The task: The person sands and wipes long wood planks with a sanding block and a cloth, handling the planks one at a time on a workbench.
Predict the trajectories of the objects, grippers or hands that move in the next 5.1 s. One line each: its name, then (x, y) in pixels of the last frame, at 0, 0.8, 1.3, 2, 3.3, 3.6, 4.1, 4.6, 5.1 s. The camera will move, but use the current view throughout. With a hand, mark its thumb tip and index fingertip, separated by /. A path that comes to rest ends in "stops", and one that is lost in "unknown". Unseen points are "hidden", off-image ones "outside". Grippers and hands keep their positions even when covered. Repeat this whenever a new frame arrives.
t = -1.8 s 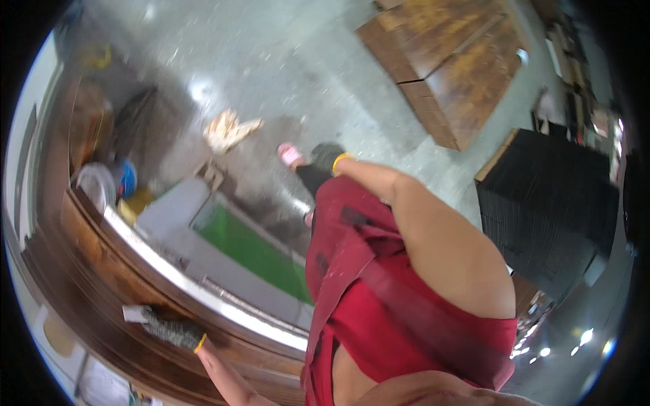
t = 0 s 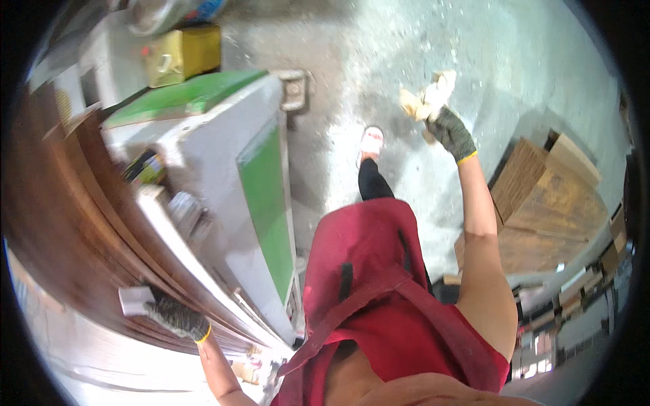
stained cream cloth: (429, 98) (291, 373) (283, 366) (191, 236) (239, 296) (243, 317) (261, 334) (268, 301) (265, 278)
sanding block: (135, 300) (269, 297) (256, 377) (230, 328) (225, 333) (220, 339) (230, 334) (235, 298) (225, 280)
long brown wood plank: (152, 254) (152, 254) (152, 254) (152, 254) (152, 254) (152, 254) (152, 254) (152, 254) (254, 285)
left hand: (152, 308)/(144, 291) (285, 314)/(271, 289) (265, 381)/(261, 369) (233, 328)/(231, 324) (234, 339)/(226, 327) (229, 348)/(218, 333) (240, 347)/(224, 331) (263, 330)/(232, 330) (264, 328)/(234, 320)
right hand: (435, 118)/(433, 114) (326, 383)/(324, 368) (291, 376)/(276, 362) (178, 271)/(158, 257) (234, 310)/(221, 302) (243, 327)/(231, 317) (241, 339)/(230, 322) (252, 307)/(244, 295) (259, 283)/(240, 286)

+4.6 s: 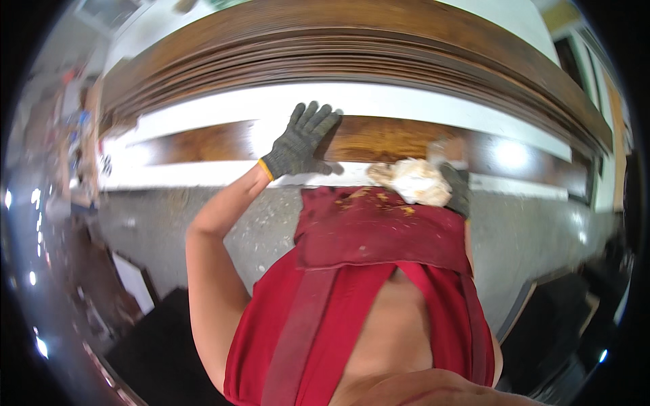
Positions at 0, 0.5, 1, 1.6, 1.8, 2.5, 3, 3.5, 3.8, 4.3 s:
stained cream cloth: (414, 181) (430, 175) (438, 171) (435, 183) (432, 189) (431, 194) (450, 169) (407, 135) (440, 172) (270, 154)
sanding block: (447, 152) (463, 146) (470, 144) (462, 156) (467, 173) (458, 168) (498, 164) (440, 121) (497, 153) (522, 159)
long brown wood plank: (355, 138) (341, 137) (349, 133) (353, 128) (351, 129) (367, 138) (352, 142) stops
left hand: (331, 168)/(339, 112) (312, 164)/(327, 108) (312, 156)/(330, 103) (319, 140)/(324, 123) (321, 143)/(325, 136) (313, 154)/(344, 131) (327, 164)/(332, 119) (378, 157)/(378, 99) (438, 160)/(445, 141) (254, 141)/(246, 131)
right hand: (432, 169)/(433, 157) (449, 177)/(455, 160) (460, 170)/(466, 151) (465, 177)/(463, 168) (464, 183)/(463, 174) (450, 187)/(450, 179) (465, 163)/(475, 153) (426, 126)/(441, 110) (482, 145)/(495, 140) (503, 153)/(504, 148)

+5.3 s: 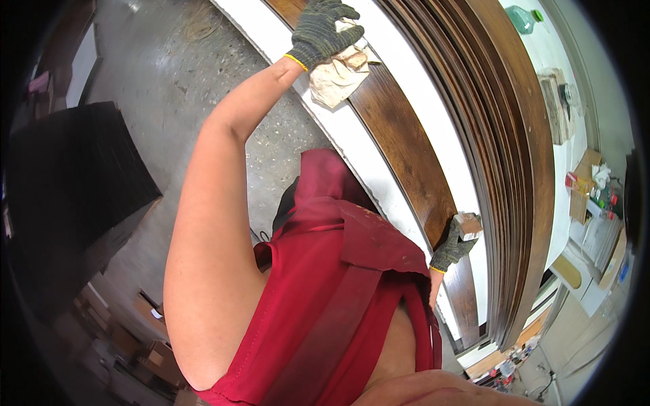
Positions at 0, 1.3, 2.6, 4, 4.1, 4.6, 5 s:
stained cream cloth: (338, 73) (305, 51) (282, 50) (282, 82) (278, 83) (281, 66) (287, 66)
sanding block: (468, 225) outside outside outside outside (368, 19) (448, 149)
left hand: (357, 31)/(351, 16) (337, 18)/(340, 9) (323, 16)/outside (303, 77)/(314, 72) (304, 77)/(314, 73) (290, 73)/(308, 65) (302, 65)/(314, 59)
right hand: (455, 220)/(474, 219) outside outside outside outside (353, 23)/(375, 15) (440, 146)/(458, 155)

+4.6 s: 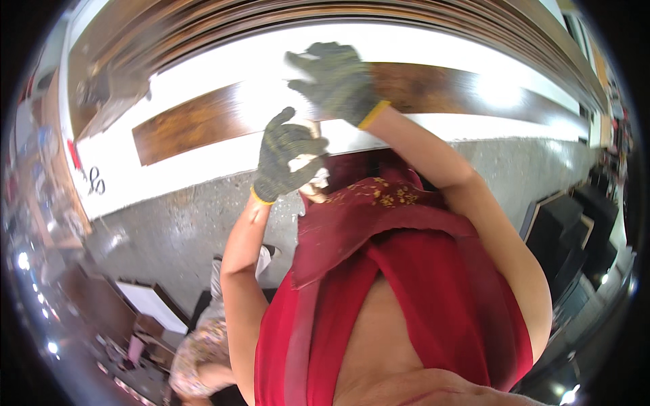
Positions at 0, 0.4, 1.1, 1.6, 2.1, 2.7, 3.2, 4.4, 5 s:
stained cream cloth: (313, 177) (316, 172) (416, 135) (450, 125) (451, 128) (505, 128) (556, 133) (550, 130) (548, 130)
sanding block: (295, 69) (447, 65) (504, 74) (542, 92) (551, 96) (571, 107) (568, 104) hidden hidden
left hand: (322, 171)/(325, 153) (319, 157)/(320, 144) (419, 104)/(424, 92) (453, 101)/(455, 90) (451, 103)/(454, 93) (503, 104)/(507, 97) (553, 115)/(562, 109) (547, 111)/(554, 104) (547, 111)/(554, 103)
right hand: (294, 86)/(290, 59) (443, 73)/(456, 59) (497, 77)/(508, 67) (540, 92)/(545, 90) (548, 97)/(553, 96) (569, 108)/(572, 106) (567, 106)/(570, 103) (588, 115)/(586, 114) (584, 134)/(587, 137)

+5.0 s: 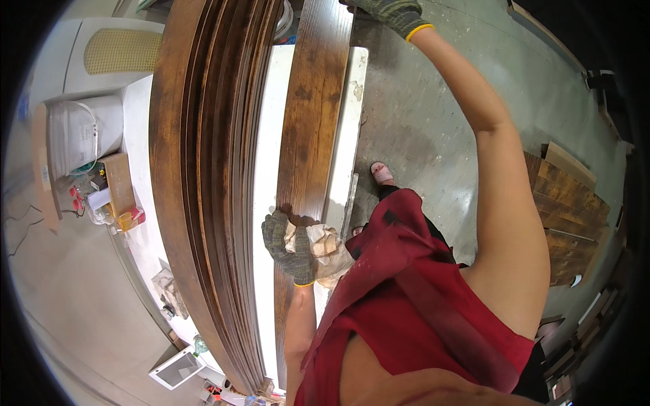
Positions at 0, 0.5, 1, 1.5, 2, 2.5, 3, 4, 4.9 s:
stained cream cloth: (324, 250) (324, 252) (324, 252) (301, 267) (292, 324) (299, 327) (308, 345) (330, 362) (335, 364)
sanding block: hidden (339, 136) (335, 153) (331, 170) (312, 298) (311, 286) (313, 250) (291, 341) (289, 343)
left hand: (301, 228)/(285, 217) (298, 230)/(281, 217) (299, 228)/(283, 217) (258, 285)/(253, 275) (281, 344)/(272, 343) (287, 363)/(281, 349) (307, 365)/(300, 362) (330, 369)/(330, 367) (334, 368)/(333, 365)
right hand: outside (348, 156)/(335, 126) (356, 6)/outside (339, 185)/(329, 167) (325, 301)/(311, 293) (326, 292)/(308, 287) (328, 251)/(307, 250) (297, 340)/(288, 341) (294, 341)/(285, 344)

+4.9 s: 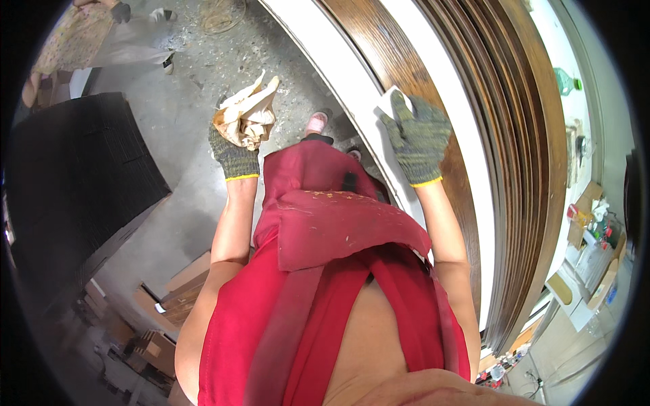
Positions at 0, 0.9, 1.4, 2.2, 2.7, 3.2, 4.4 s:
stained cream cloth: (247, 114) (233, 81) (415, 75) (276, 7) (420, 61) outside outside
sanding block: (392, 101) (327, 29) (474, 152) (471, 159) (467, 153) (466, 156) (460, 161)
left hand: (238, 108)/(244, 101) (213, 77)/(223, 70) (406, 140)/(425, 116) (287, 3)/outside (397, 115)/(416, 90) outside outside
right hand: (387, 118)/(399, 96) (332, 43)/(332, 18) (463, 156)/(480, 151) (463, 163)/(479, 160) (459, 158)/(476, 155) (458, 160)/(475, 157) (452, 168)/(469, 163)

